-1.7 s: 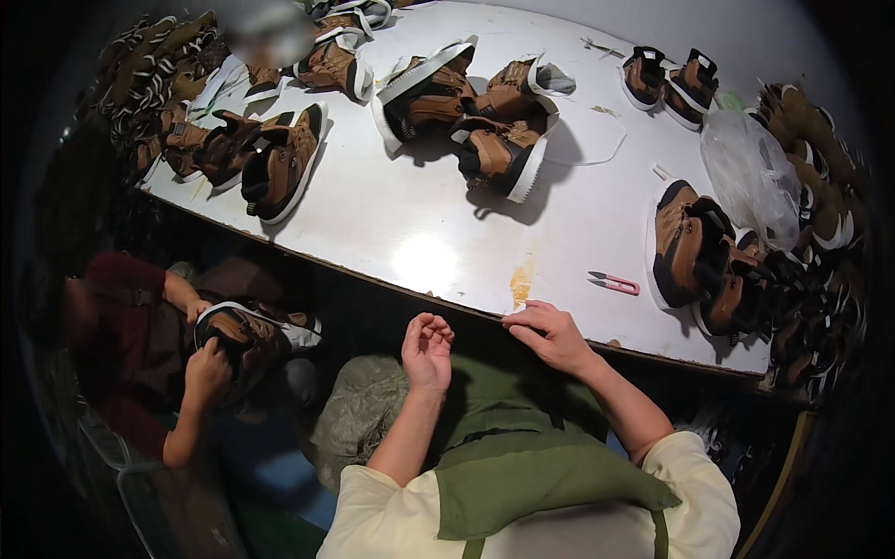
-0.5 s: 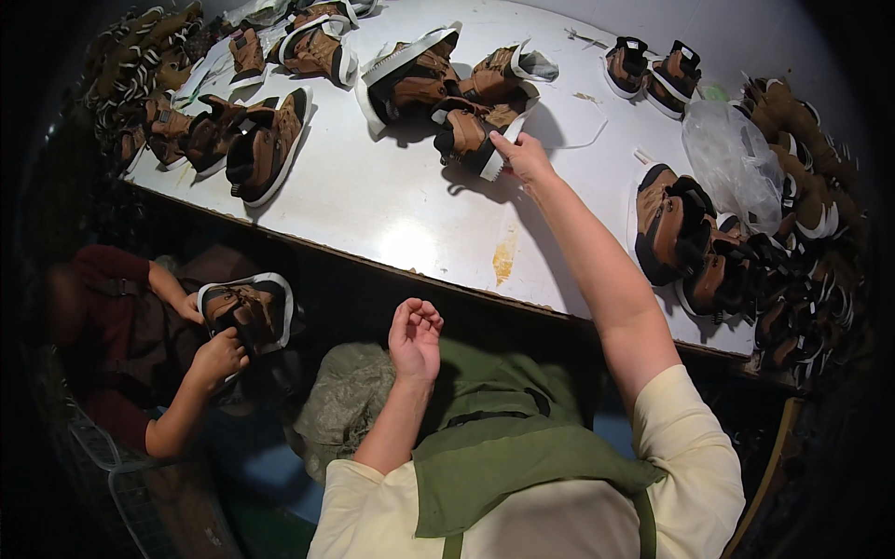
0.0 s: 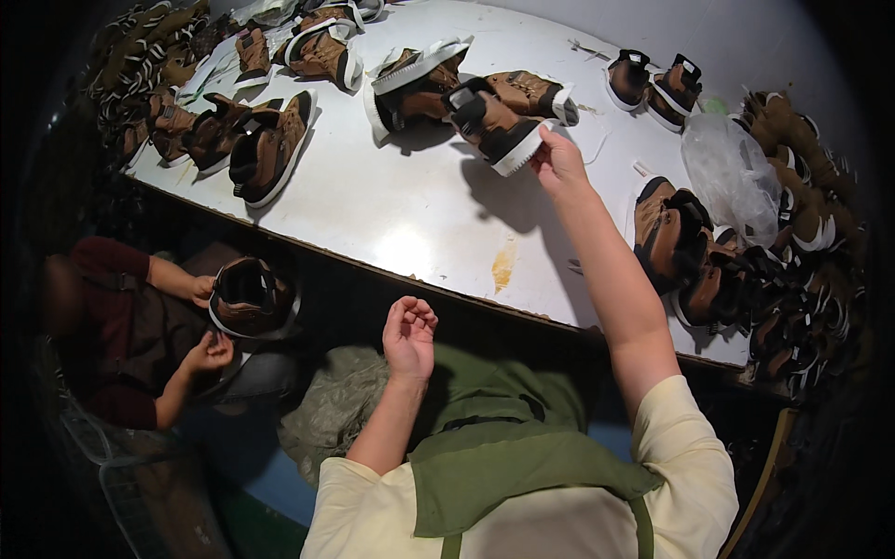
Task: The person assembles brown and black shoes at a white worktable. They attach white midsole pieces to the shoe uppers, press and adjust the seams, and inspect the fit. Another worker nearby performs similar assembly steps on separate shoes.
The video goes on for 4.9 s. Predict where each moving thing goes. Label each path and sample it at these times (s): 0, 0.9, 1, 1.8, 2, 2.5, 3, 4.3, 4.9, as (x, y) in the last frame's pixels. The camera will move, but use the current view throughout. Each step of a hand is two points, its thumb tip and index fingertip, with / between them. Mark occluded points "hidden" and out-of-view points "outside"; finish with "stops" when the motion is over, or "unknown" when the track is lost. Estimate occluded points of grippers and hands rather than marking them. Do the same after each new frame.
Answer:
brown and black high-top shoe with white sole: (498, 126) (571, 150) (569, 163) (475, 186) (470, 177) (462, 170) (484, 139) stops
left hand: (396, 304)/(409, 301) (408, 299)/(422, 299) (413, 296)/(427, 296) (507, 239)/(449, 195) (499, 229)/(454, 192) (489, 213)/(458, 190) (519, 189)/(475, 170) (518, 187)/(472, 179) (510, 192)/(475, 193)
right hand: (539, 124)/(534, 128) (599, 201)/(591, 182) (594, 214)/(582, 194) (526, 229)/(506, 210) (520, 220)/(494, 212) (509, 195)/(491, 195) (544, 164)/(519, 155) (542, 161)/(521, 156) (530, 169)/(520, 164)

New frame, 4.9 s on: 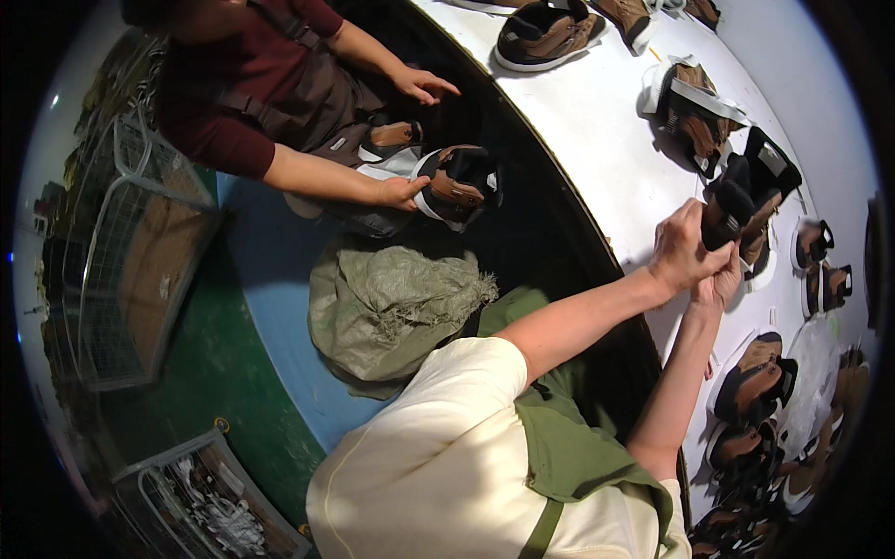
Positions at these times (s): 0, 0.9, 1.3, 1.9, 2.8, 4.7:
brown and black high-top shoe with white sole: (745, 200) (762, 223) (759, 221) (764, 234) (772, 242) (699, 208)
left hand: (728, 248)/(703, 223) (739, 282)/(728, 219) (737, 282)/(732, 217) (739, 302)/(743, 236) (730, 292)/(739, 239) (671, 258)/(658, 202)
right hand: (729, 240)/(726, 230) (747, 257)/(741, 230) (748, 254)/(741, 229) (759, 270)/(751, 241) (766, 276)/(753, 240) (686, 272)/(689, 259)

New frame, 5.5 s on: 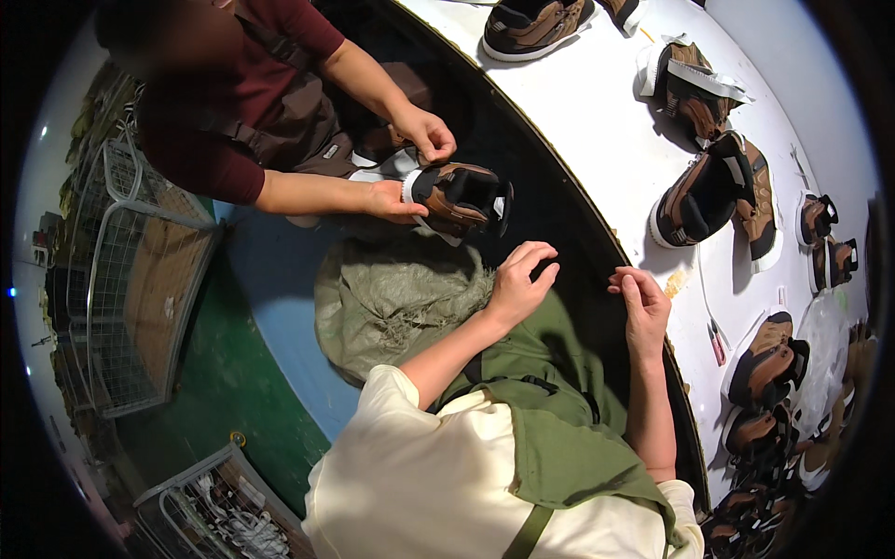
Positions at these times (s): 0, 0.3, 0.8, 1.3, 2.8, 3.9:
brown and black high-top shoe with blue insole: (459, 200) (459, 200) (470, 200) (517, 212) (796, 352) (791, 325)
left hand: (551, 264)/(549, 252) (442, 195)/(427, 181) (442, 163)/(422, 161) (462, 192)/(453, 180) (723, 360)/(728, 335) (707, 369)/(733, 341)
right hand: (628, 277)/(619, 270) (683, 286)/(683, 277) (707, 318)/(720, 308) (710, 320)/(717, 312) (758, 377)/(752, 331) (734, 348)/(727, 317)

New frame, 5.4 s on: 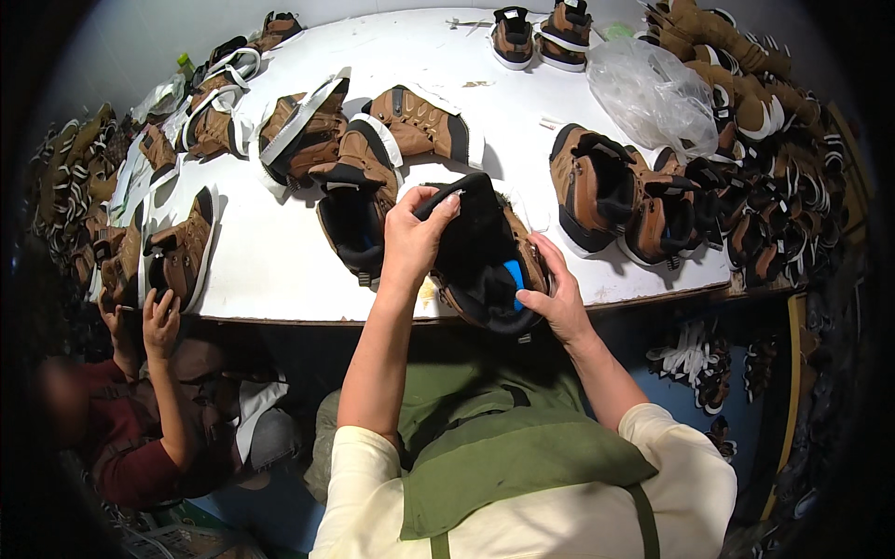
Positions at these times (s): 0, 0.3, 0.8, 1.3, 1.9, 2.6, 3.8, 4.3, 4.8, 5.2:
brown and black high-top shoe with blue insole: (485, 256) (490, 261) (489, 265) (497, 278) (487, 288) (488, 291) (501, 280) (485, 284) stops
left hand: (454, 198)/(448, 202) (460, 202)/(453, 200) (446, 220)/(450, 199) (464, 232)/(450, 188) (456, 209)/(454, 205) (460, 220)/(463, 206) (502, 234)/(498, 235) (447, 239)/(436, 212) (441, 224)/(453, 215) (434, 217)/(448, 214)
right hand: (517, 298)/(528, 238) (523, 301)/(531, 246) (525, 283)/(554, 216) (480, 200)/(478, 205) (476, 190)/(486, 217) (473, 189)/(475, 209) (509, 172)/(505, 186) (479, 182)/(476, 188) (472, 210)/(473, 205) (472, 219)/(469, 205)

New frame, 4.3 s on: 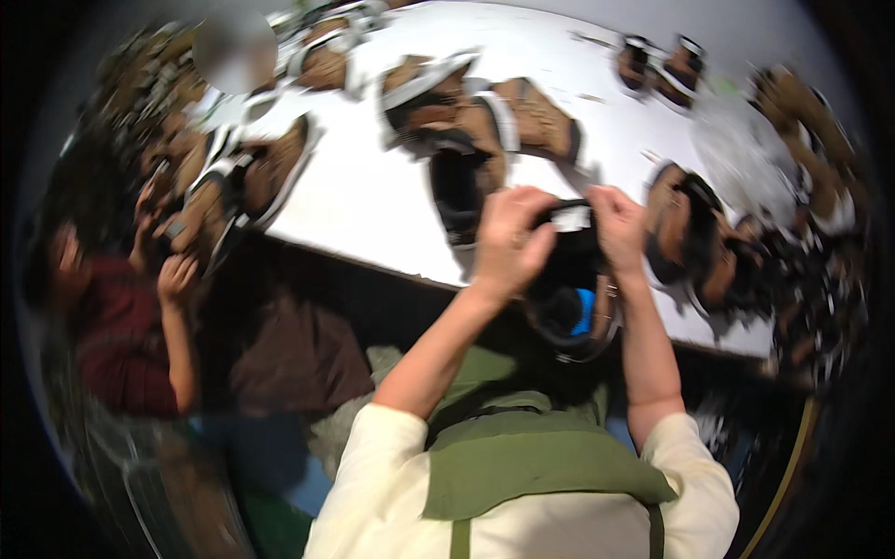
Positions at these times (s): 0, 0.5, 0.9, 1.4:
left hand: (552, 229)/(552, 202) (549, 214)/(559, 210) (543, 207)/(554, 209) (580, 222)/(579, 205)
right hand: (593, 188)/(587, 193) (583, 211)/(583, 207) (578, 220)/(578, 207) (589, 223)/(592, 205)

